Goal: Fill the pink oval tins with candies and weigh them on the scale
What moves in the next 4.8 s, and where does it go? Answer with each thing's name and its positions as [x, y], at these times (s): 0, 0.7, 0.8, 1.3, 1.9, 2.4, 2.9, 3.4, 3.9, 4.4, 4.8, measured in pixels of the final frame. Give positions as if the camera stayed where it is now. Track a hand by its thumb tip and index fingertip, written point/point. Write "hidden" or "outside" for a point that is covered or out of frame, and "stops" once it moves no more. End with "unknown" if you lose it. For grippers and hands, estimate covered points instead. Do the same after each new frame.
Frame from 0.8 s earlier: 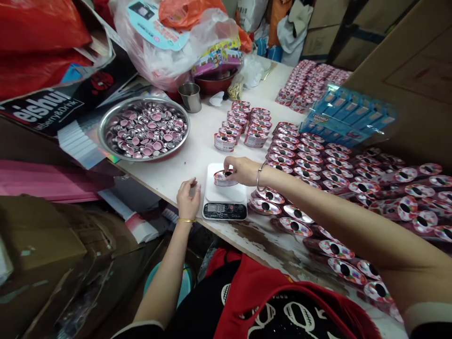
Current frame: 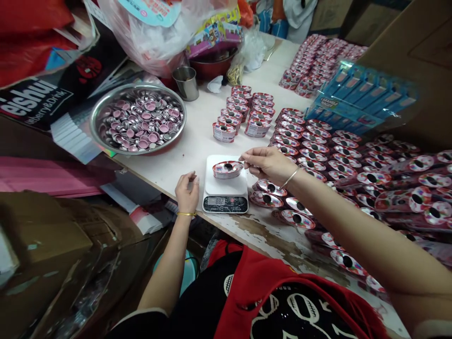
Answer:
pink oval tin: [227, 169] [238, 169] [239, 170] [244, 161] [252, 141] [255, 134] stops
pink oval tin: [266, 200] [266, 200] [266, 200] [266, 200] [266, 200] [266, 200] [263, 185] [226, 169] stops
handful of white candies: [249, 165] [251, 189] [250, 188] [257, 183] [273, 183] [352, 211] [326, 221] [282, 205] [266, 191] [231, 165] [229, 164]
left hand: [197, 178]/[196, 173] [236, 176]/[240, 167] [236, 176]/[239, 166] [243, 170]/[249, 165] [255, 146]/[256, 133] [270, 159]/[274, 148] [261, 190]/[262, 189] [224, 173]/[223, 159] [194, 180]/[193, 174] stops
right hand: [239, 156]/[243, 159] [249, 176]/[248, 178] [249, 175]/[249, 177] [253, 168]/[254, 172] [274, 169]/[268, 167] [350, 196]/[339, 194] [323, 214]/[309, 211] [274, 202]/[267, 204] [259, 192]/[257, 194] [228, 166]/[227, 168] [227, 170]/[223, 163]

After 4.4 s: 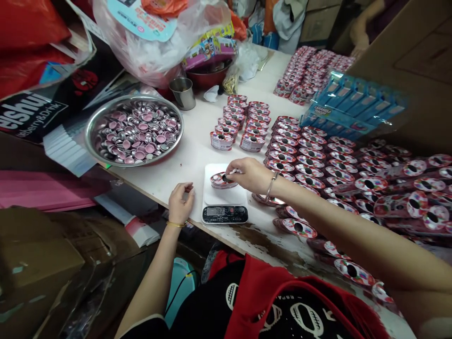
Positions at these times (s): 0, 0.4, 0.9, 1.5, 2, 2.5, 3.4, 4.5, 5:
left hand: [193, 189]/[193, 184] [193, 189]/[193, 185] [194, 190]/[194, 185] [211, 194]/[206, 174] [235, 184]/[235, 168] [223, 185]/[227, 170] [213, 186]/[213, 174] [222, 176]/[226, 169] [193, 173]/[194, 170]
right hand: [228, 176]/[227, 178] [226, 179]/[222, 172] [247, 164]/[241, 161] [275, 223]/[262, 210] [273, 197]/[260, 191] [258, 179]/[249, 172] [228, 153]/[222, 153] [264, 133]/[228, 132] [264, 148]/[260, 152]

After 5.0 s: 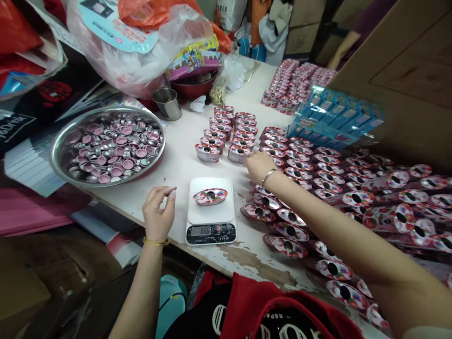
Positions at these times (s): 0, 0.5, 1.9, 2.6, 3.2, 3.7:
pink oval tin: [210, 196] [210, 196] [234, 160] stops
pink oval tin: [258, 213] [258, 213] [258, 213] [244, 201] [219, 201] [219, 201]
left hand: [174, 193]/[177, 189] [181, 200]/[183, 198] [234, 163]/[239, 154] [245, 214]/[246, 212] [196, 197]/[194, 182] [184, 185]/[194, 175]
right hand: [251, 163]/[248, 166] [244, 166]/[243, 165] [313, 222]/[308, 205] [325, 240]/[319, 226] [307, 243]/[301, 231] [311, 243]/[304, 231]

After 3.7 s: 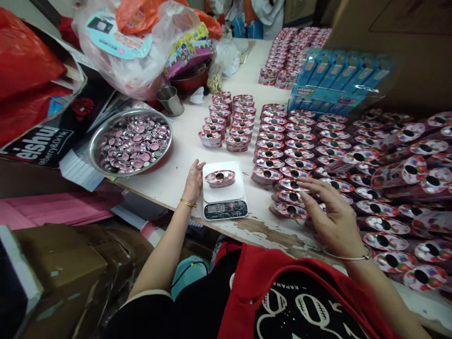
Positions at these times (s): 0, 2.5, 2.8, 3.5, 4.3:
handful of white candies: hidden outside outside [236, 177] [273, 180]

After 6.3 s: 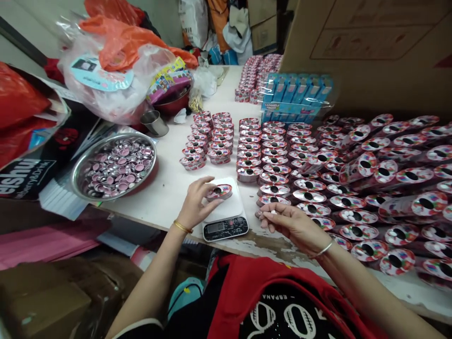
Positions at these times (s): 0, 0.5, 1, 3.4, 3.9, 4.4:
handful of white candies: [269, 216] [244, 197] [216, 190] hidden hidden hidden
left hand: [219, 198]/[217, 189] [191, 207]/[191, 204] [192, 208]/[191, 205] unknown
right hand: [265, 213]/[262, 212] [234, 200]/[237, 198] [218, 191]/[213, 192] outside unknown

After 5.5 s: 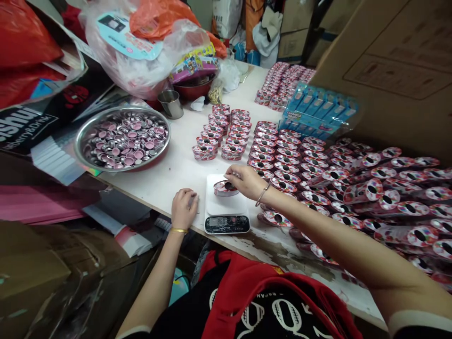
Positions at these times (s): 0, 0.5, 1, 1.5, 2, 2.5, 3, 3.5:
pink oval tin: [226, 187] [228, 174] [203, 153] [205, 158] stops
pink oval tin: [261, 174] [261, 174] [261, 174] [260, 168] [230, 187] stops
handful of white candies: [230, 177] [282, 198] [307, 224] [315, 228] [297, 233] [277, 213] [234, 184] [243, 175]
left hand: [197, 197]/[197, 195] [233, 178]/[234, 169] [231, 166]/[233, 156] [260, 173]/[257, 173] [232, 189]/[229, 179] [203, 195]/[205, 189] stops
right hand: [227, 175]/[227, 179] [280, 193]/[273, 195] [304, 214]/[294, 216] [315, 217]/[309, 212] [292, 219]/[288, 223] [271, 208]/[269, 210] [232, 185]/[231, 186] [234, 178]/[234, 178]

